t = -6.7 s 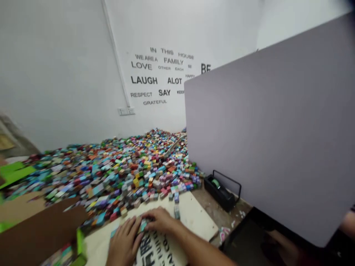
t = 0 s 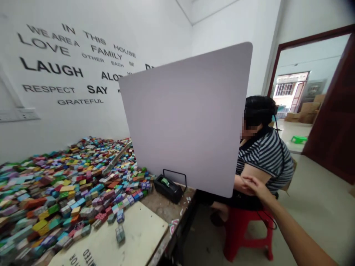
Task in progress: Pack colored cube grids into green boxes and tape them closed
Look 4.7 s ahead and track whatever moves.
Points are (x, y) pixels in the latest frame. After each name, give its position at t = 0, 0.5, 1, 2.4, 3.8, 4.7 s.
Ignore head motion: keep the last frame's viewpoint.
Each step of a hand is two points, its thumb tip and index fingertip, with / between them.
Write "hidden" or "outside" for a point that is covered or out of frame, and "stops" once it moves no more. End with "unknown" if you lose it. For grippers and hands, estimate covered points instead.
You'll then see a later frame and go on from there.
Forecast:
right hand: (243, 184)/(241, 181) (200, 244)/(201, 244) outside outside outside outside

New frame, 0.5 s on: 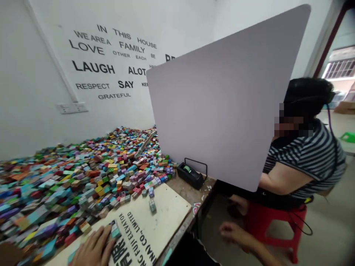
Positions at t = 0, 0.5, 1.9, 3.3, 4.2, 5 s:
grid of colored cubes: (97, 242) (97, 242) (98, 258) (94, 265) (95, 263) (99, 260)
right hand: (221, 230)/(221, 230) (227, 259)/(225, 255) (120, 248)/(105, 236) (85, 243)/(77, 246) (83, 237)/(73, 242) (93, 231)/(90, 235)

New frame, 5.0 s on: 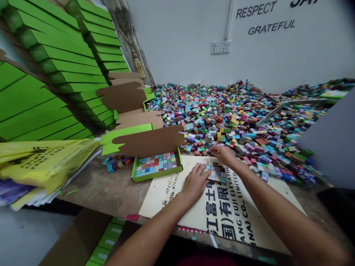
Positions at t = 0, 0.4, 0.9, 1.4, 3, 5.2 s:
grid of colored cubes: (211, 174) (210, 172) (210, 176) (211, 172) (210, 173) (210, 166)
left hand: (207, 181)/(211, 171) (207, 181)/(211, 171) (207, 181)/(211, 172) (209, 182)/(212, 171) (202, 182)/(202, 167) (217, 176)/(217, 161)
right hand: (212, 154)/(208, 154) (212, 151)/(209, 152) (206, 151)/(205, 149) (221, 165)/(217, 164) (222, 168)/(218, 162) unknown

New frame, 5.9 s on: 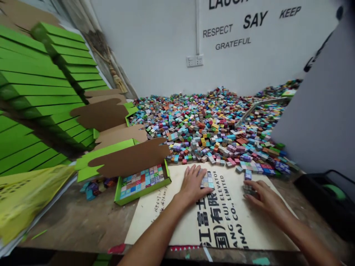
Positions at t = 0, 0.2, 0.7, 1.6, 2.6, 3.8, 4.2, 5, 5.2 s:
small block of gray-green cubes: (249, 189) (230, 179) (214, 171) hidden hidden hidden hidden hidden hidden
left hand: (211, 191)/(206, 170) (212, 190)/(206, 170) (213, 190)/(206, 171) (213, 189)/(210, 172) (214, 192)/(212, 173) (215, 193)/(213, 174) (216, 192)/(213, 176) (216, 194)/(213, 175) (220, 194)/(216, 174)
right hand: (246, 192)/(242, 183) (234, 181)/(228, 177) (217, 173)/(211, 167) (230, 175)/(224, 168) (218, 182)/(215, 180) (216, 161)/(208, 159) (212, 163)/(210, 162) (221, 176)/(213, 170) (221, 175)/(214, 170)

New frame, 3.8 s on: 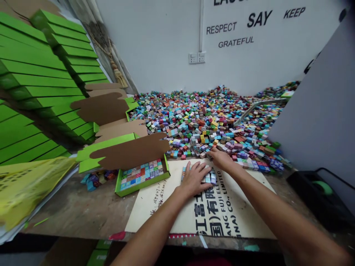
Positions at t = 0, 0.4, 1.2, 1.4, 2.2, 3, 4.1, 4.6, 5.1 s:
grid of colored cubes: (199, 177) (199, 177) (200, 176) (199, 175) (200, 177) (186, 176) stops
left hand: (213, 186)/(212, 169) (214, 186)/(212, 171) (214, 188)/(212, 170) (218, 187)/(215, 169) (217, 188)/(217, 173) (204, 186)/(205, 171) (204, 186)/(205, 170) stops
right hand: (215, 157)/(208, 155) (211, 159)/(209, 158) (219, 171)/(212, 165) (219, 171)/(213, 166) (222, 173)/(216, 166) (217, 160)/(215, 155) (212, 182)/(204, 175) (215, 171)/(211, 165) (209, 166)/(204, 163)

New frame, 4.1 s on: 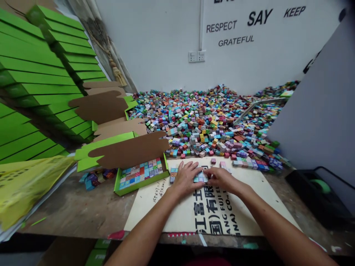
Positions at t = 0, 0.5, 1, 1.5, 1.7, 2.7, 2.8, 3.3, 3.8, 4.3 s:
small bunch of pale blue cubes: (237, 163) (237, 163) (237, 163) (237, 163) (237, 163) (237, 163) (237, 163) (239, 161) (224, 179) (215, 177)
right hand: (211, 181)/(203, 174) (214, 170)/(210, 164) (208, 165)/(203, 162) (209, 164)/(201, 162) (208, 164)/(201, 163) (204, 164)/(198, 162) (204, 163)/(199, 162) (235, 161)/(238, 154) (223, 185)/(220, 174) (218, 184)/(211, 170)

